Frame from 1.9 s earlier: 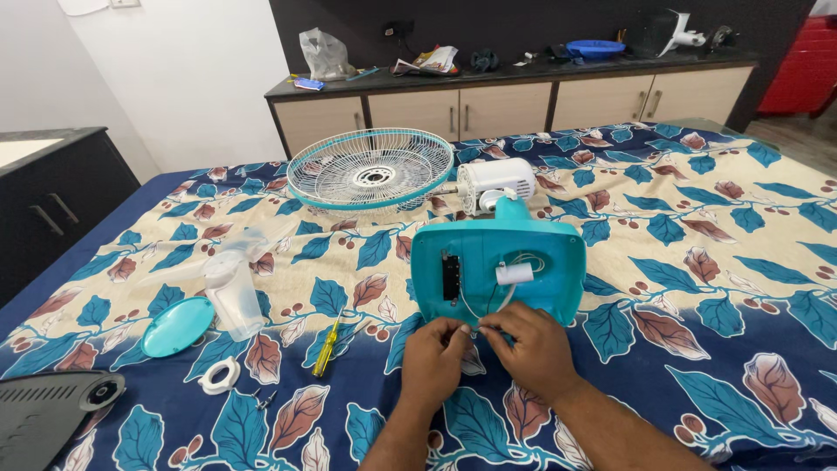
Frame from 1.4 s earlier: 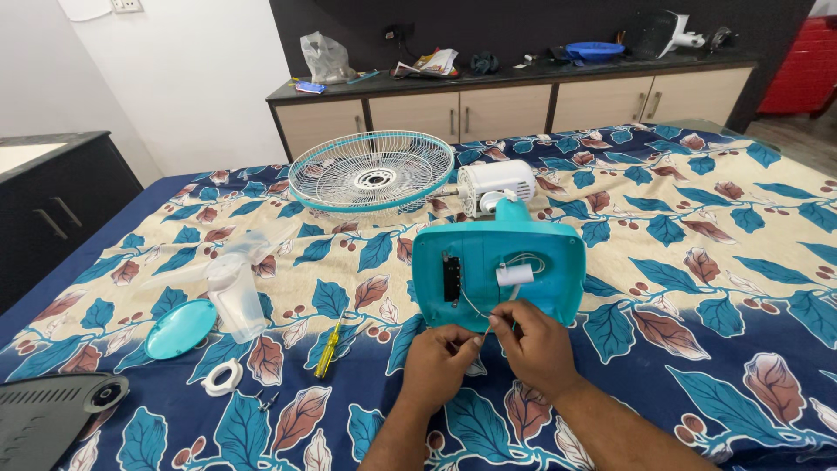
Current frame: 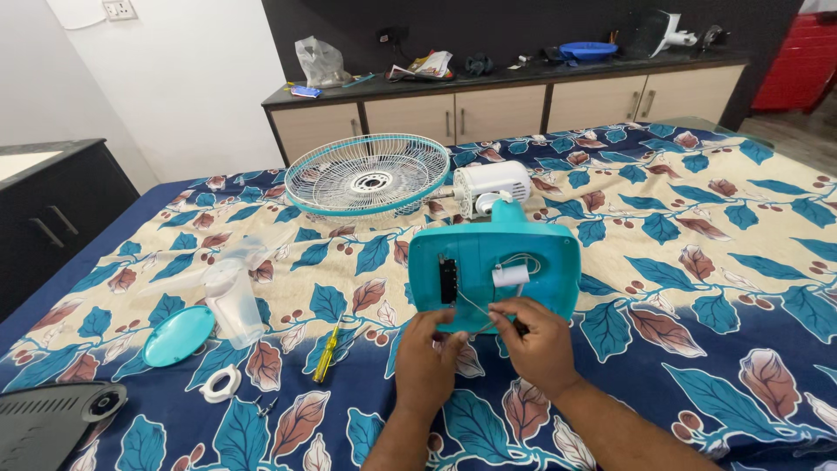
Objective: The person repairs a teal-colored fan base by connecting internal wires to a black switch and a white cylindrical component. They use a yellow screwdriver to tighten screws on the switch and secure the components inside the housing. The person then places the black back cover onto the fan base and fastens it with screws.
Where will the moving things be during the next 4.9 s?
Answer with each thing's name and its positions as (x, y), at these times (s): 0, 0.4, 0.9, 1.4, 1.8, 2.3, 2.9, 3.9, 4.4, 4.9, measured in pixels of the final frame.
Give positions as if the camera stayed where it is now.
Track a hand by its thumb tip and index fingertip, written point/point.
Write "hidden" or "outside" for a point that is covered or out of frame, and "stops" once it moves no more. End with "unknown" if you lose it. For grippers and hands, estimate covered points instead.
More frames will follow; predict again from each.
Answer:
white cable with thin wire ends: (502, 314) (483, 316) (491, 310) (507, 302) (510, 306) (510, 305) (512, 303) (471, 304) (469, 300) hidden
left hand: (466, 337)/(452, 317) (460, 323)/(448, 316) (450, 322)/(444, 310) (455, 327)/(451, 323) (448, 327)/(443, 345) (455, 328)/(451, 330) (428, 319)/(437, 346) (445, 329)/(437, 297) stops
right hand: (492, 316)/(492, 307) (477, 291)/(480, 281) (467, 302)/(469, 296) (463, 334)/(463, 315) (465, 339)/(466, 333) (465, 335)/(467, 330) (467, 329)/(469, 314) (463, 303)/(469, 304) (462, 299)/(468, 299) (453, 299)/(459, 280)

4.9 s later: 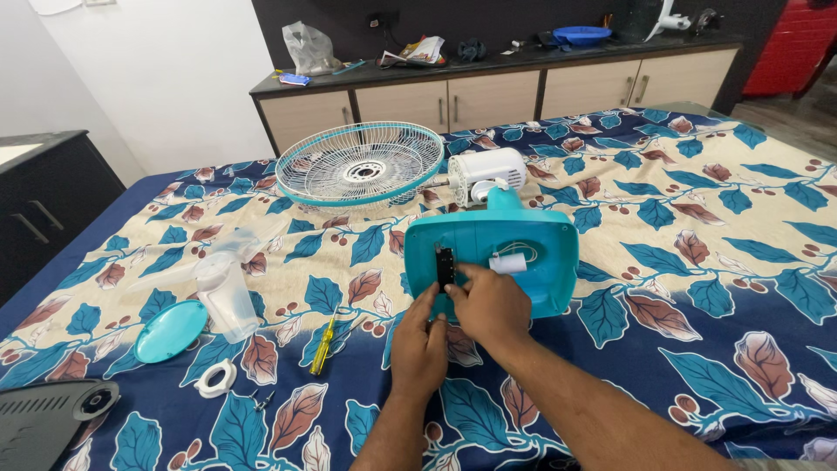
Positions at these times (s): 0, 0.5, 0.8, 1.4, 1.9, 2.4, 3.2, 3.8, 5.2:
white cable with thin wire ends: hidden hidden hidden hidden (487, 305) (494, 295) (496, 294) (499, 294) (457, 288)
left hand: (442, 317)/(435, 284) (442, 319)/(435, 286) (442, 318)/(434, 285) (443, 319)/(435, 285) (451, 328)/(447, 311) (460, 326)/(458, 315) (462, 321)/(458, 327) (466, 320)/(459, 325) (445, 308)/(409, 287)
right hand: (448, 288)/(454, 269) (452, 285)/(458, 285) (454, 284)/(458, 284) (450, 286)/(458, 287) (490, 307)/(490, 298) (474, 325)/(476, 317) (475, 326)/(474, 322) (473, 329)/(475, 321) (458, 276)/(457, 277)

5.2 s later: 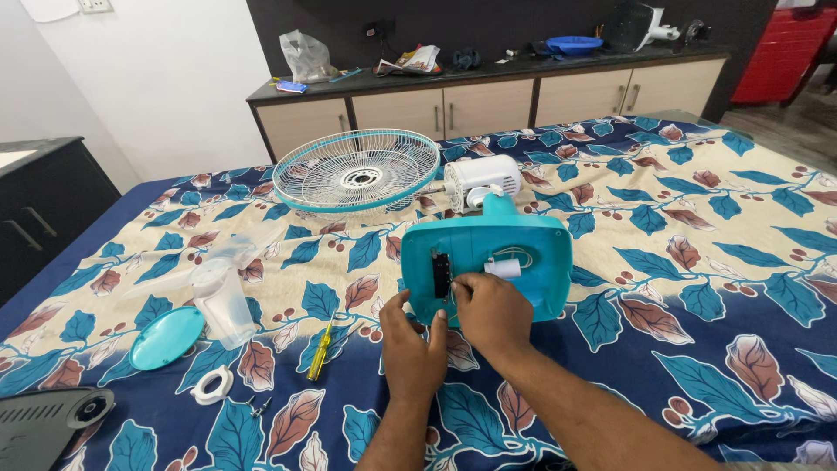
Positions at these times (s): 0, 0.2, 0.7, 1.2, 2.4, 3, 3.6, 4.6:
right hand: (455, 281)/(454, 282) (455, 283)/(455, 284) (453, 281)/(456, 284) (452, 293)/(454, 286) (458, 287)/(474, 276) (456, 283)/(471, 274) (452, 283)/(452, 266) (452, 277)/(452, 278)

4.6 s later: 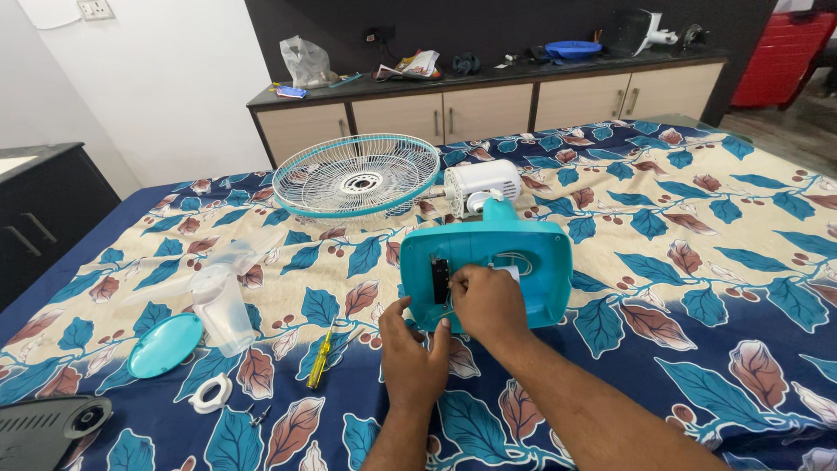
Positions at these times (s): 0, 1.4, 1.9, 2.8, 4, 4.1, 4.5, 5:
white cable with thin wire ends: (450, 301) (480, 299) stops
left hand: (446, 322)/(408, 299) (442, 323)/(440, 315) (454, 333)/(451, 339) (451, 327)/(445, 341) (456, 330)/(439, 324) (463, 333)/(454, 334) (448, 324)/(442, 340) (462, 330)/(452, 331)
right hand: (454, 283)/(453, 284) (472, 329)/(475, 314) (465, 333)/(461, 319) (464, 334)/(464, 327) stops

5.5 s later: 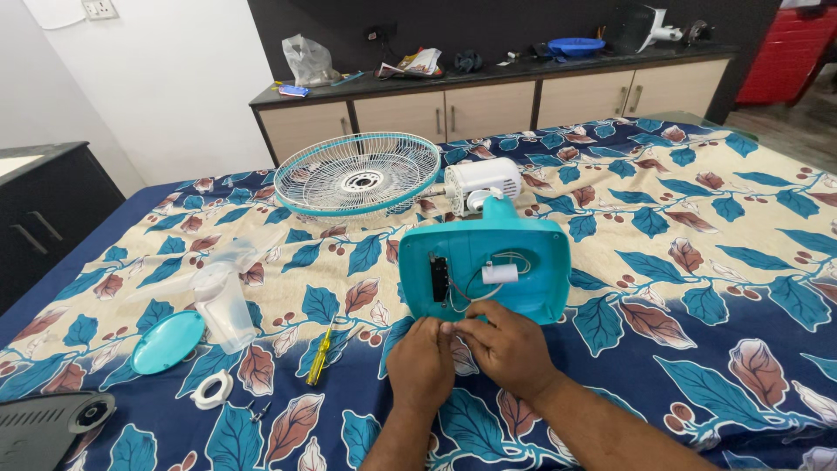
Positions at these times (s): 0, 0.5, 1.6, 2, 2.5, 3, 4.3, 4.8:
white cable with thin wire ends: (479, 298) (458, 299) (475, 301) stops
left hand: (447, 323)/(444, 334) (443, 318)/(435, 338) (447, 322)/(445, 323) (441, 323)/(441, 337) (456, 338)/(454, 328) (458, 336)/(453, 337) (459, 333)/(453, 332) (466, 341)/(454, 330)
right hand: (457, 335)/(458, 327) (459, 281)/(463, 278) (469, 311)/(475, 329) (464, 323)/(462, 335) (467, 319)/(466, 333) stops

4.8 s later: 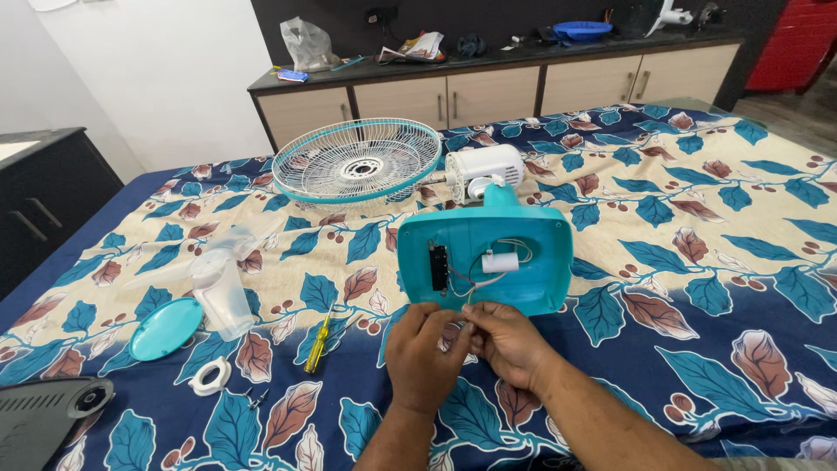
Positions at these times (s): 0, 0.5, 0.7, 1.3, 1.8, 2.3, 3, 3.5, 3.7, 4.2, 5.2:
yellow screwdriver: (319, 340) (319, 340) (319, 340) (319, 340) (319, 340) (319, 340) hidden hidden hidden (308, 338) (292, 347)
left hand: (467, 328)/(455, 317) (454, 326)/(447, 314) (460, 330)/(458, 322) (461, 324)/(453, 325) (452, 321)/(447, 321) (457, 324)/(448, 324) (372, 322)/(364, 309) (336, 340)/(325, 327) (338, 346)/(326, 332) (320, 346)/(315, 329) (358, 355)/(344, 355)
right hand: (469, 305)/(465, 319) (470, 304)/(475, 317) (473, 304)/(473, 319) (467, 306)/(467, 319) (467, 309)/(465, 317) (465, 310)/(461, 321) (478, 303)/(472, 309) (492, 352)/(502, 341) (494, 352)/(504, 345) (495, 350)/(506, 346) (396, 388)/(396, 357)

